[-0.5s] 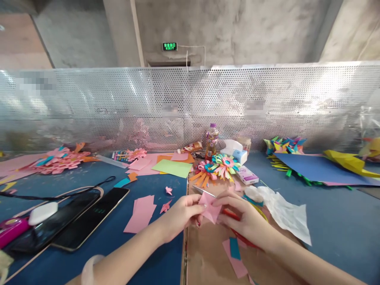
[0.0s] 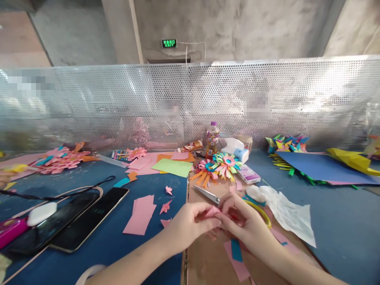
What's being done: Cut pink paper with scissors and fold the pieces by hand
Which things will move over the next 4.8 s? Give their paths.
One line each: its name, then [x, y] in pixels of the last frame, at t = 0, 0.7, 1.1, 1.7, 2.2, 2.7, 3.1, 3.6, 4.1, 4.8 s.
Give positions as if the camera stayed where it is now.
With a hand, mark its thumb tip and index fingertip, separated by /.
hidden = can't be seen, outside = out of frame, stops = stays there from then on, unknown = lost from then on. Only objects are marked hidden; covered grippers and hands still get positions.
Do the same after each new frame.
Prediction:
small folded pink paper: [214, 212] [213, 218] [213, 218] [214, 217] [218, 221] [220, 210] [221, 211] [221, 211] [218, 209] [217, 210]
left hand: [222, 221]/[224, 220] [223, 221]/[229, 225] [225, 223]/[230, 227] [226, 224]/[230, 232] [221, 221]/[220, 225] [214, 208]/[218, 212] [216, 210]/[219, 214] [216, 210]/[219, 212] [213, 205]/[215, 208] [213, 206]/[213, 212]
right hand: [219, 213]/[224, 218] [218, 214]/[216, 216] [218, 212]/[215, 216] [219, 214]/[218, 220] [220, 214]/[219, 221] [217, 216]/[217, 217] [216, 216]/[223, 226] [217, 218]/[222, 226] [220, 209]/[219, 223] [227, 202]/[230, 220]

